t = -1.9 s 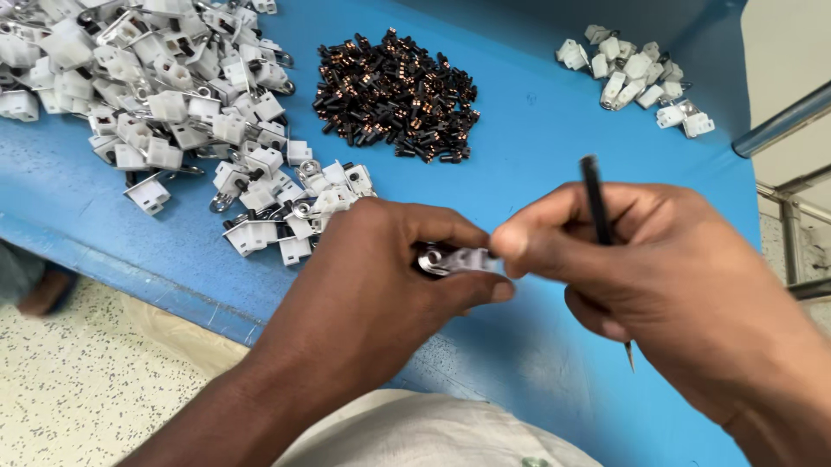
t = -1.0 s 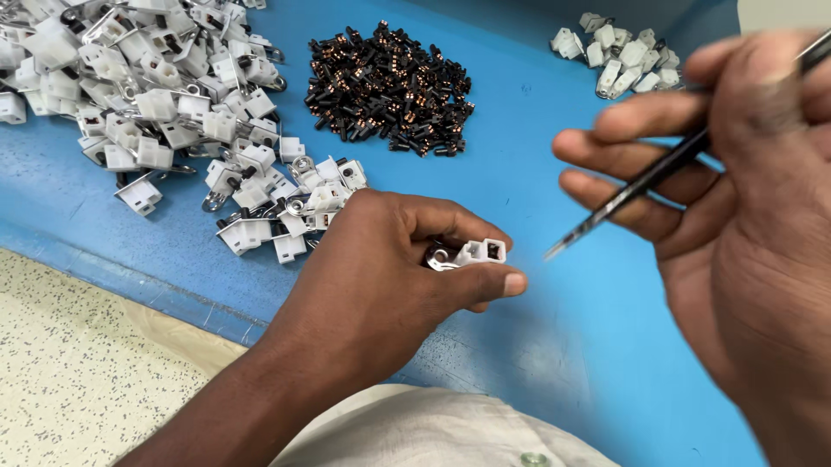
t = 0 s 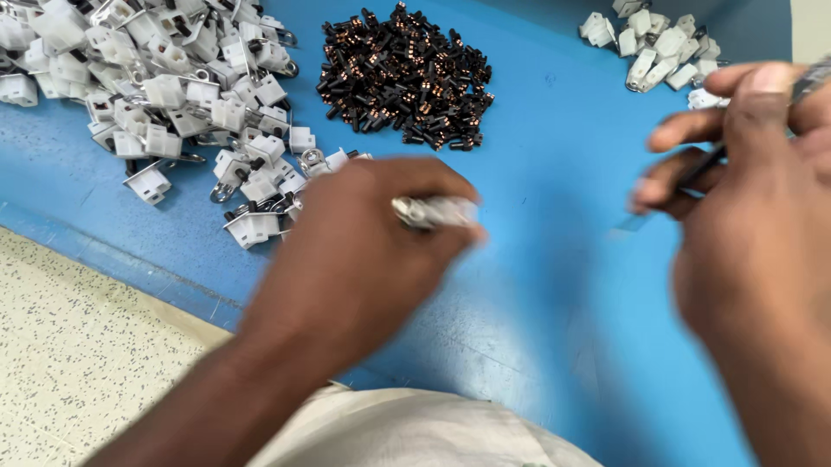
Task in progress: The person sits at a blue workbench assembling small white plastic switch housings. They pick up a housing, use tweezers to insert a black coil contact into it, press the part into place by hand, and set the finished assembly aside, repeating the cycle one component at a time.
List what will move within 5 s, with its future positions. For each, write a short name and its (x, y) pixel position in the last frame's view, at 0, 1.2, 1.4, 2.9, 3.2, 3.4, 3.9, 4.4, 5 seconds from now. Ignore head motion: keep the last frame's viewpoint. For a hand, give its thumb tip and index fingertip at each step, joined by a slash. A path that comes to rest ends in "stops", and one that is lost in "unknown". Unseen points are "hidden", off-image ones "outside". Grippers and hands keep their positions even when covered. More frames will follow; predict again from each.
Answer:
black tweezers: (714, 156) (517, 108) (509, 123) (583, 222) (585, 256) (650, 177) (677, 111) (664, 137) (747, 80)
white switch housing: (441, 211) (299, 140) stops
white switch housing: hidden (439, 279) (426, 274) (464, 242) (469, 228) (485, 224) (499, 229) (500, 230) (281, 129)
black and copper contact: hidden (461, 140) (460, 153) (491, 224) (483, 224) (500, 219) (516, 224) (515, 226) hidden
left hand: (471, 241)/(469, 216) (446, 300)/(439, 290) (439, 296)/(430, 290) (480, 265)/(477, 247) (484, 251)/(483, 229) (501, 246)/(495, 224) (509, 257)/(504, 236) (524, 256)/(507, 241) (287, 141)/(285, 111)
right hand: (768, 90)/(725, 103) (471, 144)/(493, 126) (469, 162)/(497, 150) (518, 249)/(519, 233) (563, 217)/(554, 242) (679, 146)/(654, 153) (717, 82)/(699, 72) (647, 134)/(644, 132) (693, 88)/(711, 88)

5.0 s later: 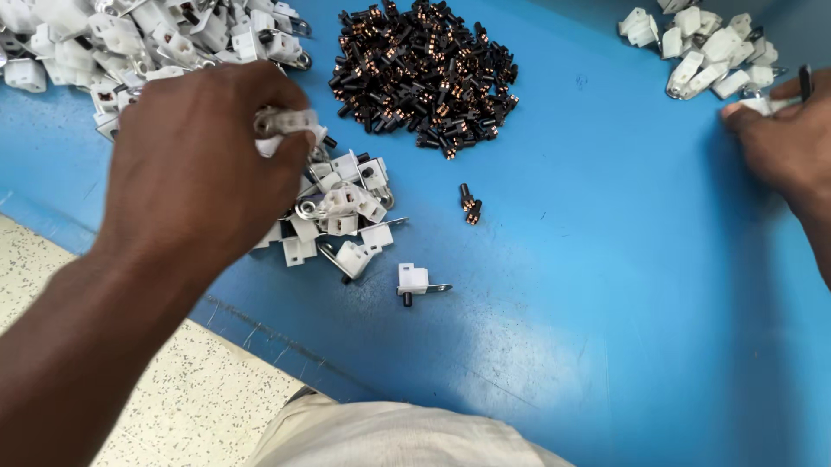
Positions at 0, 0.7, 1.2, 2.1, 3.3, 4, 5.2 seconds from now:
black tweezers: (805, 88) (550, 224) (582, 191) (602, 281) (723, 167) outside (577, 192)
white switch housing: (291, 126) (303, 141) stops
white switch housing: (753, 106) (406, 273) (430, 272) (463, 246) (499, 258) (299, 126) (276, 118)
white switch housing: (782, 122) (782, 122) (782, 122) (782, 122) hidden (773, 107) (412, 269)
black and copper contact: (474, 211) (474, 211) (506, 198) (477, 248) (515, 269) hidden hidden
black and copper contact: (465, 196) (465, 196) (465, 196) (465, 196) (465, 196) (465, 196) (510, 200)
left hand: (297, 138)/(297, 106) (442, 305)/(425, 283) (439, 316)/(425, 289) (508, 277)/(492, 237) (524, 289)/(507, 260) (331, 139)/(325, 100) (444, 306)/(430, 290)
right hand: (741, 94)/(762, 95) (481, 241)/(480, 228) (513, 216)/(509, 201) (557, 254)/(545, 232) (658, 62)/(684, 86) (792, 86)/(797, 96) (506, 209)/(520, 208)

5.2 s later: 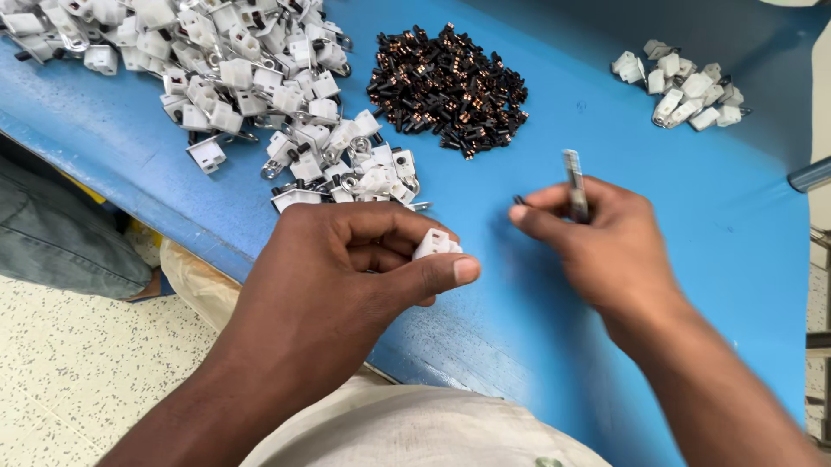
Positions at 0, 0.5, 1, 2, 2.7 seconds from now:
black tweezers: (578, 197) (614, 226) (612, 221) (723, 140) (696, 150)
white switch housing: (436, 246) (474, 239) (502, 225) (555, 221) (541, 238)
black and copper contact: (519, 201) (546, 248) (550, 240) (563, 213) (555, 228)
left hand: (468, 272)/(450, 267) (514, 265)/(497, 251) (523, 251)/(510, 242) (584, 259)/(567, 241) (574, 272)/(555, 251)
right hand: (515, 209)/(526, 211) (543, 239)/(555, 250) (541, 236)/(539, 203) (813, 85)/(732, 79) (712, 130)/(687, 137)

